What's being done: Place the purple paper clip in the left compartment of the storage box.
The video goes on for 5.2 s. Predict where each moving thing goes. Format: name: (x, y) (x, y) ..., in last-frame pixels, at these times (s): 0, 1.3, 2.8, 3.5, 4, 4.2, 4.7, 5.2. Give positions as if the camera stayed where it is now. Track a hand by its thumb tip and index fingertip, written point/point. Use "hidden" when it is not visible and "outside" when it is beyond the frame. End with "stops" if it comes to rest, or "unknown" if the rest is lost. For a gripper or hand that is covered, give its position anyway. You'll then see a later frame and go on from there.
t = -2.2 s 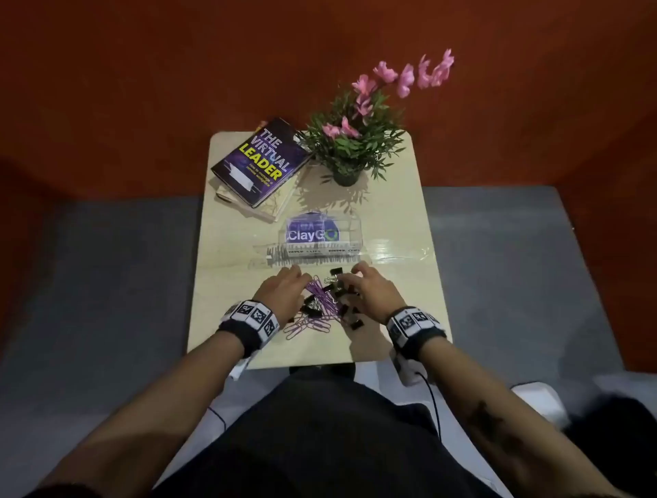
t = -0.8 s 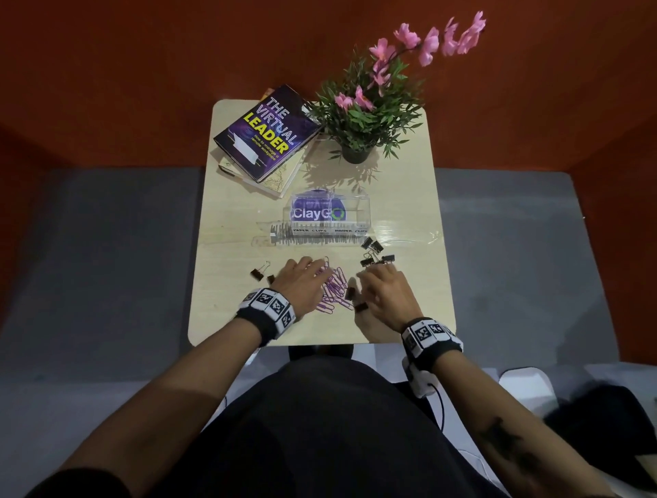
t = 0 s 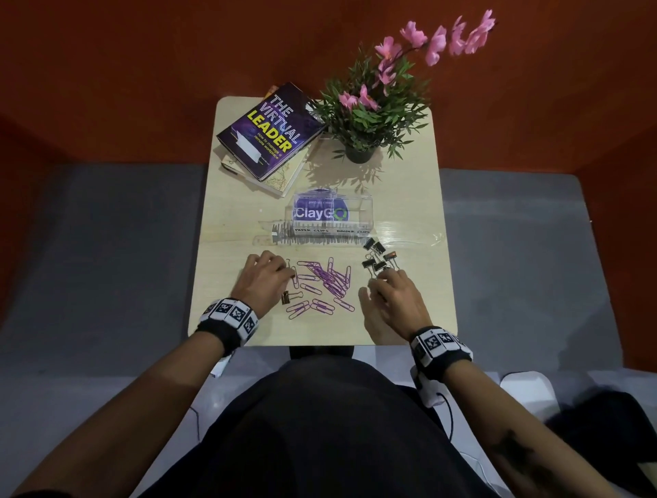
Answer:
bunch of purple paper clips: (328, 281) (328, 274) (327, 288) (328, 277) (338, 264) (342, 246) (319, 196) hidden
bunch of black binder clips: (285, 277) (265, 272) stops
left hand: (285, 282)/(291, 275) (266, 315)/(276, 295) (304, 315)/(305, 271) (315, 297)/(317, 279) (311, 274)/(309, 278) (307, 233)/(308, 233) (282, 228)/(292, 225) (297, 304)/(301, 287)
right hand: (376, 298)/(373, 290) (334, 310)/(325, 297) (329, 323)/(342, 279) (337, 290)/(339, 285) (349, 279)/(348, 278) (347, 264)/(345, 258) (321, 217)/(318, 214) (344, 281)/(337, 272)

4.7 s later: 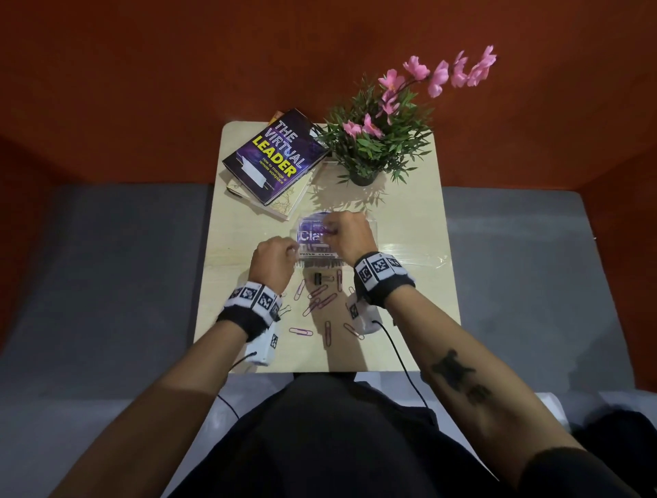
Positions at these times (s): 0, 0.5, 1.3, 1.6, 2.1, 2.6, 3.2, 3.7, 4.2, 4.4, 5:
bunch of purple paper clips: (318, 300) (318, 300) (337, 312) (333, 310) (334, 301) (354, 278) (335, 238) hidden hidden hidden hidden
bunch of purple paper clips: hidden hidden hidden hidden hidden (335, 301) (335, 301) (333, 300) (328, 310) (323, 308) (335, 307)
left hand: (287, 253)/(297, 250) (302, 329)/(305, 311) (336, 341)/(337, 288) (320, 322)/(327, 295) (316, 303)/(317, 303) (309, 240)/(313, 242) (304, 296)/(306, 291) (311, 328)/(311, 323) (312, 322)/(314, 308) (313, 317)/(311, 311) (304, 308)/(303, 306)
right hand: (326, 242)/(323, 240) (349, 306)/(342, 295) (338, 336)/(356, 298) (345, 317)/(349, 305) (344, 307)/(345, 310) (357, 288)/(355, 286) (336, 244)/(337, 239) (343, 314)/(341, 306) (348, 322)/(353, 307) (337, 313)/(336, 308) (344, 309)/(342, 311)

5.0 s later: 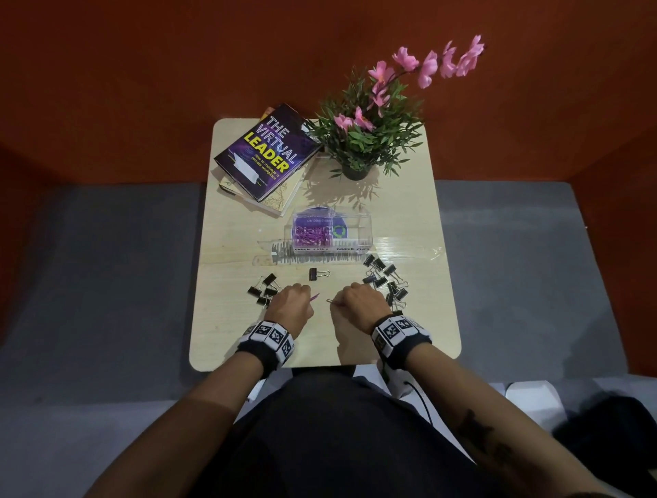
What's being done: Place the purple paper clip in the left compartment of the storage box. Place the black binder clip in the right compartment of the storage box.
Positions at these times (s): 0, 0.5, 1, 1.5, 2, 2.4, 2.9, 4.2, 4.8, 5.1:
bunch of purple paper clips: (332, 301) (343, 265) (325, 224) hidden hidden hidden hidden hidden hidden hidden
bunch of black binder clips: (264, 291) (264, 291) (264, 291) (283, 286) (309, 290) (307, 297) (326, 290) (365, 226) hidden hidden
bunch of black binder clips: (384, 279) (380, 278) (377, 278) (373, 277) (338, 285) (342, 294) (339, 294) (356, 232) stops
bunch of black binder clips: hidden hidden hidden hidden hidden hidden hidden (343, 287) (326, 290) (326, 292)
left hand: (300, 303)/(300, 302) (309, 231)/(308, 233) (273, 260)/(273, 258) (287, 321)/(281, 272) (319, 305)/(308, 266) (307, 329)/(307, 271) (311, 307)/(324, 287) (346, 238)/(352, 226) (318, 314)/(316, 279) (320, 318)/(321, 280)
right hand: (340, 304)/(338, 305) (346, 275)/(347, 276) (326, 225)/(333, 231) (375, 305)/(379, 270) (344, 290)/(353, 258) (349, 326)/(356, 282) (337, 305)/(335, 281) (375, 268)/(376, 262) (330, 319)/(335, 276) (336, 306)/(333, 277)

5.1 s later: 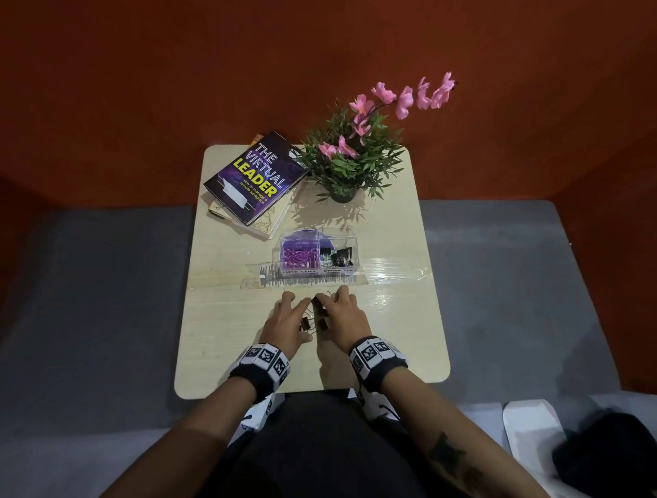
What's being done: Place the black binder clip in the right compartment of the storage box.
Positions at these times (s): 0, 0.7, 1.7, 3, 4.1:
bunch of black binder clips: (314, 314) (328, 314) (337, 321) (354, 259) hidden
left hand: (308, 341)/(309, 302) (305, 315)/(315, 309) (311, 286)/(311, 280) (300, 315)/(304, 312) (332, 311)/(344, 295)
right hand: (324, 328)/(321, 299) (351, 314)/(338, 310) (349, 325)/(350, 300) (345, 261)/(344, 255) (415, 446)/(408, 442)

